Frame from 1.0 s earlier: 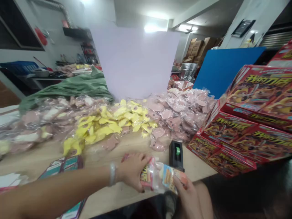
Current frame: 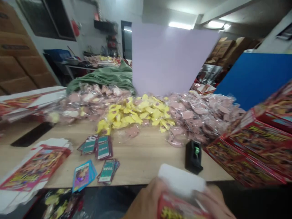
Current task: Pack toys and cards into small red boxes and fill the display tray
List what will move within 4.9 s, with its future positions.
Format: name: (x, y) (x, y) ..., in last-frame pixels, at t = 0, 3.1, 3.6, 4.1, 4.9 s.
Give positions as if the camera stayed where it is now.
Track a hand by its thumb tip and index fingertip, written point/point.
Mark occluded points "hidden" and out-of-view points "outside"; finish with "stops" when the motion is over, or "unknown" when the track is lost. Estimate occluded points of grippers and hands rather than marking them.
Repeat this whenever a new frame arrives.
small red toy box: (182, 204) outside outside stops
small red toy box: (33, 168) outside (280, 145) (184, 201) (164, 206)
left hand: (166, 218)/(168, 191) outside outside (174, 204)/(167, 188) outside/(165, 179)
right hand: (189, 192)/(182, 185) outside unknown

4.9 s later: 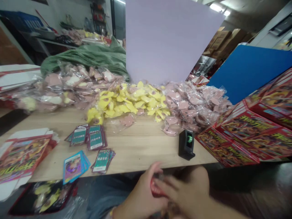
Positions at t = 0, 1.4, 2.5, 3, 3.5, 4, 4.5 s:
small red toy box: (159, 190) (155, 150) (155, 150) (155, 150) (158, 155) (162, 163) (185, 204)
bagged toy with cards: (127, 121) (127, 121) (130, 122) (127, 125) (185, 149) hidden hidden
right hand: (166, 218)/(158, 187) (126, 136)/(127, 129) (125, 122)/(126, 123) (130, 119)/(132, 117) (207, 149)/(202, 145) (182, 156)/(174, 153) (201, 197)/(184, 180)

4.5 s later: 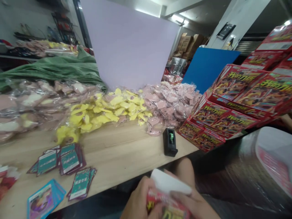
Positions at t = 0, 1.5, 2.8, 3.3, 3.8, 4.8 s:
small red toy box: (168, 202) (143, 170) (142, 143) (138, 139) outside (238, 81)
small red toy box: hidden hidden outside hidden hidden (203, 120)

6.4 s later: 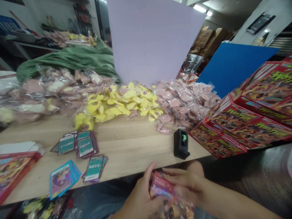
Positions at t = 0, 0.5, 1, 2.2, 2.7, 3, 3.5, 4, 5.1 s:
small red toy box: (171, 198) (158, 151) (163, 149) (144, 145) (144, 145) (144, 145) (137, 140) (138, 144) (171, 192)
colorful picture cards: hidden hidden hidden (80, 146) (98, 133) (156, 145) (161, 133) (160, 146) hidden
left hand: (165, 203)/(157, 162) (158, 153)/(164, 143) (157, 154)/(162, 146) (69, 149)/(73, 150) (79, 135)/(83, 132) (147, 146)/(151, 137) (137, 154)/(144, 133) (142, 157)/(148, 132) unknown
right hand: (166, 198)/(154, 187) (185, 145)/(187, 148) (170, 153)/(169, 161) (81, 153)/(84, 153) (107, 131)/(103, 130) (158, 138)/(155, 139) (165, 128)/(164, 130) (161, 140)/(163, 141) (188, 181)/(177, 175)

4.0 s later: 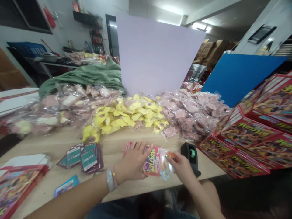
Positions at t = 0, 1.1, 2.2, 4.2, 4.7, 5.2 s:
small red toy box: (144, 159) outside outside (165, 170) (155, 143) outside
small red toy box: (18, 187) (18, 187) (18, 187) hidden hidden (285, 147)
right hand: (168, 156)/(169, 157) (201, 211)/(188, 200) outside (166, 157)/(169, 158) (153, 142)/(161, 141) outside

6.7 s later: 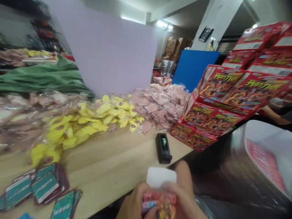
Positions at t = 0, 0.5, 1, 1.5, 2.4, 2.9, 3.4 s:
small red toy box: (160, 201) (153, 212) outside (136, 161) (149, 179) (114, 163) (114, 163)
colorful picture cards: hidden hidden hidden hidden hidden (27, 188) (35, 181)
left hand: (149, 204)/(147, 191) outside/(135, 180) outside/(141, 188) (124, 174)/(129, 162) (126, 206)/(131, 184) (7, 207)/(15, 193) outside/(16, 187)
right hand: (164, 179)/(154, 178) (143, 208)/(137, 195) outside/(132, 212) (170, 153)/(171, 151) (137, 182)/(145, 159) (43, 204)/(35, 194) (51, 171)/(46, 174)

